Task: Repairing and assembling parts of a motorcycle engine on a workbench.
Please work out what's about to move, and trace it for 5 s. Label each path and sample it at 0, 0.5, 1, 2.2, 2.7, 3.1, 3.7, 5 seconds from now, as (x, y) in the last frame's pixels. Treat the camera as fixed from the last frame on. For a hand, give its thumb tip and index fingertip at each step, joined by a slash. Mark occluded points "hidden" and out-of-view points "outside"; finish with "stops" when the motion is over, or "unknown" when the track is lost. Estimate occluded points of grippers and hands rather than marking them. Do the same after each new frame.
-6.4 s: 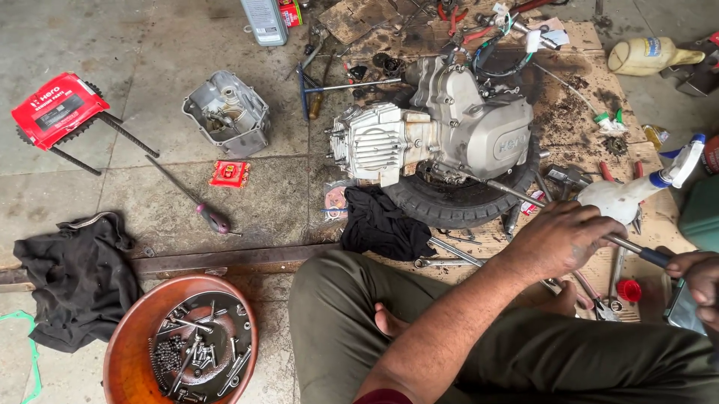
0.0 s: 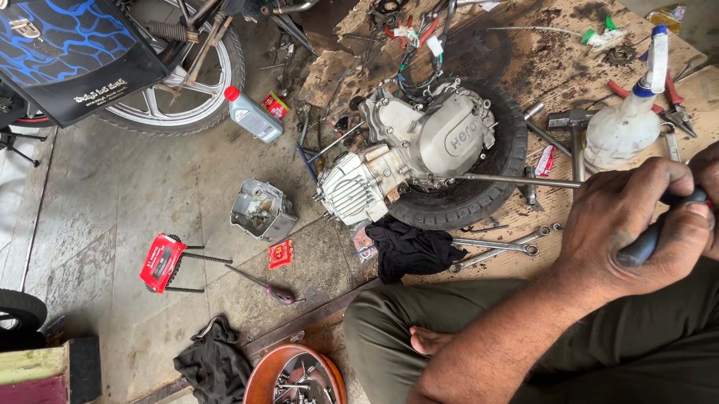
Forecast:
T-handle socket wrench with blue grip: (575, 184) (576, 186) (623, 193) (632, 156) (636, 148) (643, 148) (622, 148) (626, 160)
left hand: (687, 213)/(668, 206) (684, 216)/(667, 210) (699, 252)/(652, 195) (651, 154)/(664, 124) (650, 133)/(654, 107) (653, 135)/(657, 111) (641, 129)/(642, 110) (642, 149)/(627, 115)

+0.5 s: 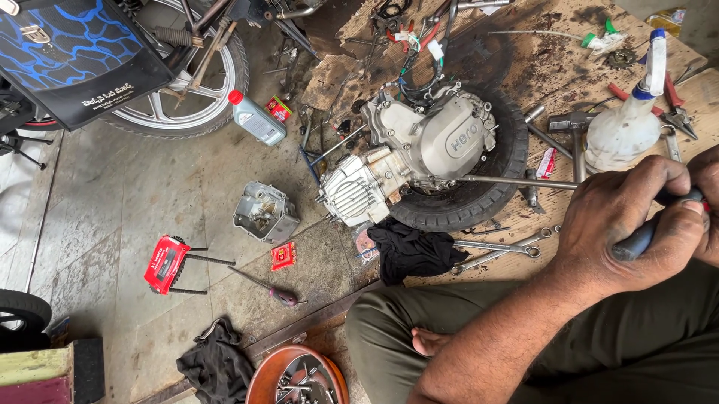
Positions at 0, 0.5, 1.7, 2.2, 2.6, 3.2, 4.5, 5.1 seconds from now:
T-handle socket wrench with blue grip: (573, 185) (621, 191) (628, 154) (632, 146) (639, 147) (619, 146) (622, 158) (641, 168)
left hand: (679, 212)/(663, 207) (696, 248)/(648, 192) (647, 152)/(658, 122) (645, 131)/(648, 106) (649, 133)/(652, 109) (636, 127)/(636, 108) (638, 148)/(622, 114) (675, 149)/(674, 123)

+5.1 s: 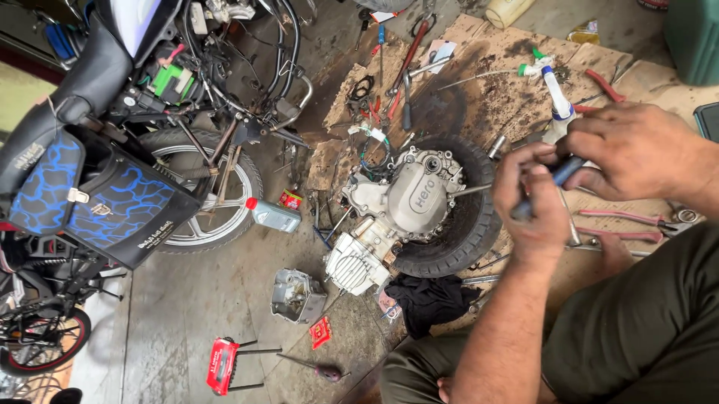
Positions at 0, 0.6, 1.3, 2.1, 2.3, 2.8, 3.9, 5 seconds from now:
T-handle socket wrench with blue grip: (528, 180) (532, 156) (550, 164) (566, 158) (563, 159) (583, 148) (495, 134) (482, 138)
left hand: (528, 165)/(527, 143) (533, 131)/(504, 103) (532, 74)/(540, 65) (573, 49)/(584, 40) (571, 51)/(583, 41) (456, 101)/(445, 67) (442, 178)/(438, 164) (438, 184)/(422, 149)
right hand: (565, 195)/(561, 155) (562, 175)/(542, 157) (566, 209)/(549, 193) (575, 203)/(553, 183) (572, 204)/(552, 185) (598, 189)/(576, 168) (505, 144)/(501, 138) (482, 131)/(486, 123)

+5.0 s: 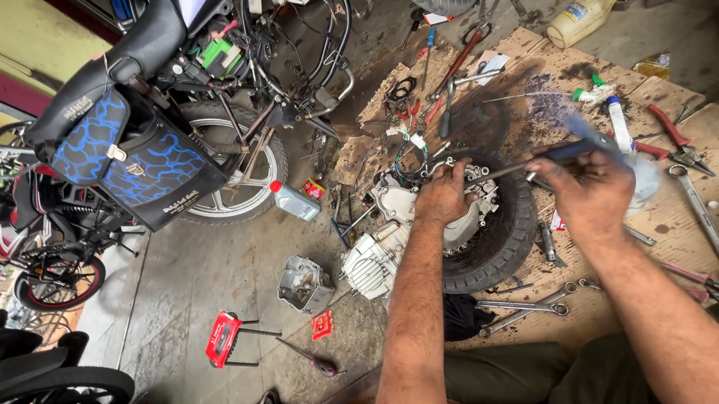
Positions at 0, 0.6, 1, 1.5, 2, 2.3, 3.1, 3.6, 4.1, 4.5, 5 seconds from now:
T-handle socket wrench with blue grip: (539, 159) (545, 153) (553, 153) (541, 153) (525, 156) (521, 159) (522, 153) (520, 141) (510, 152) (519, 168) (537, 148)
left hand: (478, 197)/(466, 158) (472, 194)/(463, 159) (473, 196)/(463, 158) (469, 195)/(461, 160) (462, 192)/(457, 181) (459, 194)/(456, 183) (485, 193)/(457, 156) (593, 90)/(568, 101) (587, 110)/(518, 64) (642, 196)/(558, 141) (597, 145)/(590, 133)
right hand: (547, 155)/(554, 147) (533, 158)/(535, 149) (541, 153)/(560, 141) (539, 155)/(552, 126) (536, 161)/(556, 119) (569, 147)/(572, 143) (566, 117)/(558, 120) (571, 130)/(557, 109) (570, 119)/(558, 99) (595, 148)/(569, 108) (606, 131)/(608, 110)

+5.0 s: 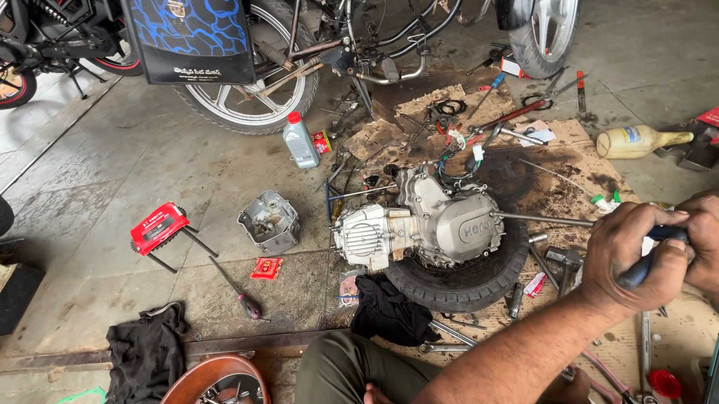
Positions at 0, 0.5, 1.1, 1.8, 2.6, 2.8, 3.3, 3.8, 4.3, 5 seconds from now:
T-handle socket wrench with blue grip: (593, 224) (593, 221) (595, 216) (592, 217) (627, 204) (616, 209) (615, 207) (601, 198) (586, 177) (588, 192)
left hand: (665, 243)/(662, 232) (680, 231)/(671, 231) (700, 214)/(691, 221) (718, 211)/(696, 225) (501, 221)/(490, 181) (501, 217)/(491, 188) (501, 215)/(487, 186) (539, 223)/(542, 173) (607, 186)/(602, 170) (574, 191)/(572, 169)
right hand: (654, 247)/(670, 229) (656, 239)/(677, 235) (665, 225)/(674, 225) (692, 223)/(693, 218) (687, 226)/(699, 224) (669, 225)/(675, 220) (667, 236)/(652, 225) (648, 185)/(636, 184) (642, 186)/(648, 178) (599, 181)/(615, 182)

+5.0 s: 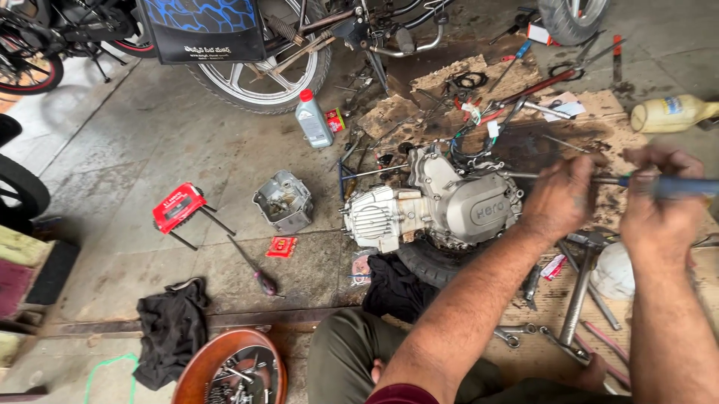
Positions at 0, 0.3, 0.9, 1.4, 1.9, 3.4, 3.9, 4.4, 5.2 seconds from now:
T-handle socket wrench with blue grip: (618, 181) (619, 178) (626, 175) (627, 179) (625, 175) (609, 183) (588, 183) (610, 175) (619, 178)
left hand: (602, 179)/(601, 156) (566, 172)/(582, 145) (516, 186)/(502, 176) (523, 188)/(501, 178) (521, 185)/(499, 183) (503, 188)/(507, 172) (718, 160)/(645, 133) outside/(706, 135) (712, 158)/(718, 149)
right hand: (631, 170)/(649, 171) (636, 174)/(652, 165) (634, 183)/(667, 160) (629, 182)/(654, 161) (642, 169)/(658, 162) (710, 183)/(717, 190) unknown

